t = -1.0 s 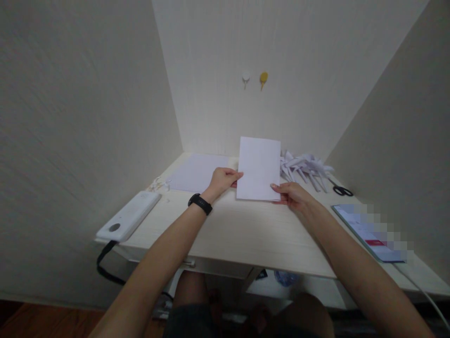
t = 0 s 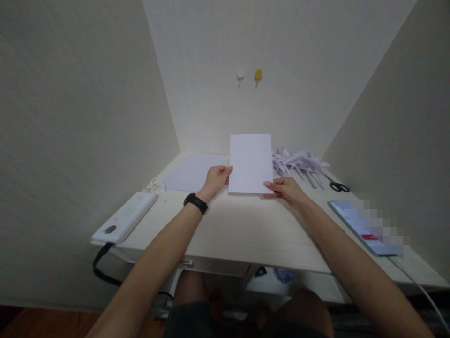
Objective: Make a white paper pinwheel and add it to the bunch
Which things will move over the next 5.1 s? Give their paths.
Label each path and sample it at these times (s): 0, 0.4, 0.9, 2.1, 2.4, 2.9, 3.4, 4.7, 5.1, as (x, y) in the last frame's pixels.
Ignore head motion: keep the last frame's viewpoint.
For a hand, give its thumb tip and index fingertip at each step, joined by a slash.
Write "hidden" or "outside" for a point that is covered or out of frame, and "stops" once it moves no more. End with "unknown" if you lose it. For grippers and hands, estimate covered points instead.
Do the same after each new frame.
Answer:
folded white paper sheet: (251, 164) (248, 163) (255, 179) (257, 239) (251, 237) (250, 240) (251, 238) (251, 215) (257, 222)
left hand: (233, 167)/(232, 177) (230, 166)/(229, 176) (239, 172)/(235, 180) (246, 199)/(238, 202) (241, 198)/(232, 201) (247, 204)/(247, 202) (250, 203)/(247, 205) (245, 193)/(240, 196) (253, 197)/(248, 201)

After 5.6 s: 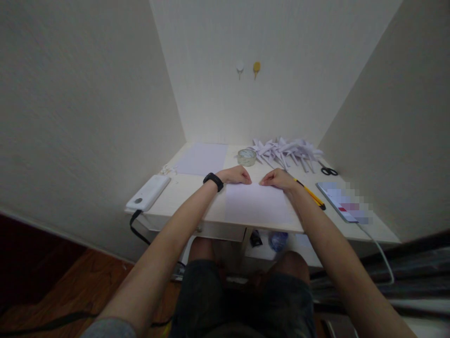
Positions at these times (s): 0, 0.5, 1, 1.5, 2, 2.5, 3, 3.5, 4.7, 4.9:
folded white paper sheet: (257, 203) (258, 202) (256, 201) (256, 200) (256, 202) (242, 203) (244, 199) (247, 204) (252, 198) (253, 199)
left hand: (250, 185)/(249, 185) (243, 184)/(243, 185) (229, 182)/(225, 184) (246, 183)/(242, 185) (245, 184)/(244, 186) (233, 184)/(232, 184) (234, 184)/(232, 186) (241, 186)/(239, 187) (235, 179)/(233, 182) (240, 182)/(239, 184)
right hand: (260, 185)/(262, 184) (262, 185)/(263, 184) (263, 184)/(265, 183) (263, 183)/(264, 182) (254, 184)/(253, 185) (270, 188)/(269, 190) (257, 183)/(259, 184) (259, 185)/(261, 185) (264, 179)/(267, 181) (266, 181)/(266, 180)

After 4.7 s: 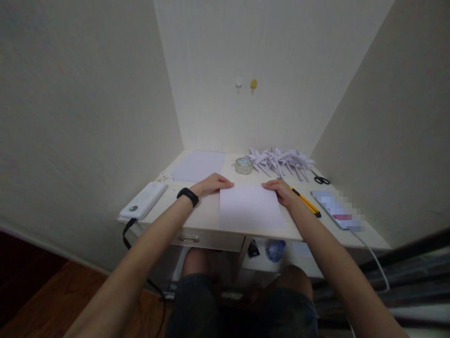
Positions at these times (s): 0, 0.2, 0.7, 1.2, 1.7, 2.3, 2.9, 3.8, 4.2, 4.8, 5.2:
folded white paper sheet: (250, 206) (252, 207) (251, 208) (241, 194) (245, 199) (246, 200) (245, 200) (244, 201) (244, 201) (248, 201) (249, 201)
left hand: (234, 187)/(232, 190) (239, 190)/(237, 192) (240, 189)/(239, 190) (231, 174)/(231, 176) (231, 214)/(237, 211) (241, 223)/(246, 217) (217, 224)/(225, 220) (229, 219)/(235, 208) (239, 223)/(243, 210) (238, 221)/(243, 208) (245, 199)/(240, 186)
right hand: (262, 187)/(265, 189) (264, 189)/(264, 189) (257, 191)/(256, 192) (277, 176)/(274, 167) (273, 215)/(260, 207) (254, 226)/(246, 217) (258, 224)/(248, 218) (265, 215)/(268, 218) (252, 217)/(252, 218) (285, 210)/(289, 214) (258, 199)/(262, 189)

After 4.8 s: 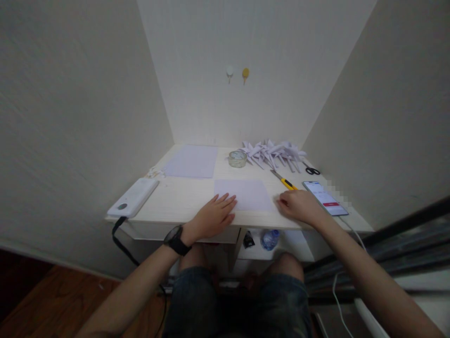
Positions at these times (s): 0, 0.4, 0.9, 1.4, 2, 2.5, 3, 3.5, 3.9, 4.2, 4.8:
folded white paper sheet: (243, 194) (243, 195) (241, 196) (239, 190) (240, 192) (240, 192) (241, 191) (241, 194) (243, 222) (243, 215) (243, 211)
yellow utility knife: (288, 185) (288, 185) (288, 185) (288, 184) (289, 177) (268, 171) (265, 175) (270, 176) (280, 183) (284, 206) (288, 194)
left hand: (233, 214)/(237, 201) (240, 192)/(233, 179) (232, 192)/(224, 180) (228, 187)/(228, 181) (235, 198)/(229, 183) (235, 198)/(229, 184) (235, 198)/(229, 182) (240, 175)/(240, 175) (243, 181)/(242, 183) (238, 180)/(236, 182) (229, 178)/(231, 179)
right hand: (278, 201)/(282, 205) (252, 192)/(255, 182) (258, 191)/(261, 182) (286, 184)/(292, 187) (281, 179)/(288, 177) (258, 167)/(261, 168) (257, 180)/(255, 176) (260, 177)/(261, 176) (268, 185)/(271, 185) (272, 207)/(274, 210) (278, 186)/(279, 188)

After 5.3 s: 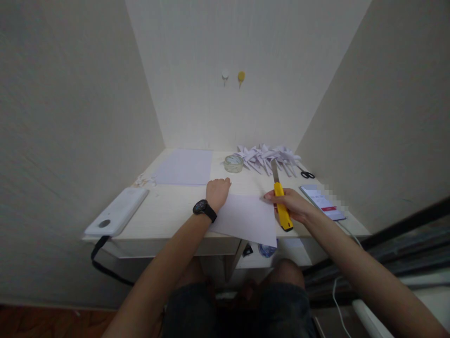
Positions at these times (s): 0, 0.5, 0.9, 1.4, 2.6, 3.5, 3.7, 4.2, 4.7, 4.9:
folded white paper sheet: (245, 217) (245, 202) (242, 202) (241, 204) (233, 201) (236, 201) stops
yellow utility knife: (281, 200) (283, 177) (277, 196) (275, 202) (276, 212) (281, 214) stops
left hand: (231, 183)/(227, 185) (241, 180)/(236, 185) (239, 181)/(233, 184) (244, 189)/(241, 183) (256, 213)/(256, 199) (263, 216)/(265, 203) (262, 216)/(264, 204) (247, 208)/(249, 195) (245, 212)/(245, 197) (246, 212)/(246, 197)
right hand: (266, 198)/(267, 197) (266, 174)/(265, 175) (273, 200)/(272, 196) (271, 205)/(265, 199) (269, 215)/(266, 210) (274, 217)/(269, 213) (270, 217)/(269, 213) (266, 214)/(274, 215) stops

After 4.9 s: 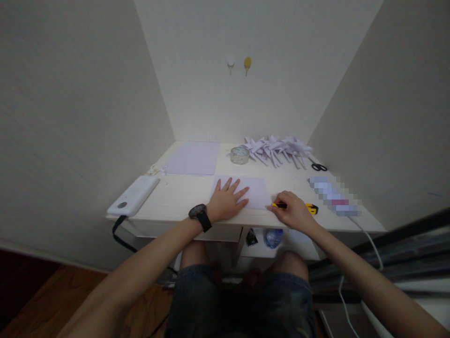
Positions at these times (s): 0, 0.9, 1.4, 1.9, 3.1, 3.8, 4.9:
yellow utility knife: (284, 206) (283, 207) (282, 205) (282, 205) (290, 207) (290, 199) (291, 187)
right hand: (268, 206)/(277, 208) (270, 208)/(273, 205) (274, 208)/(270, 205) (275, 207)/(271, 205) (284, 210)/(280, 206) (284, 202)/(281, 200) (283, 186)/(283, 185)

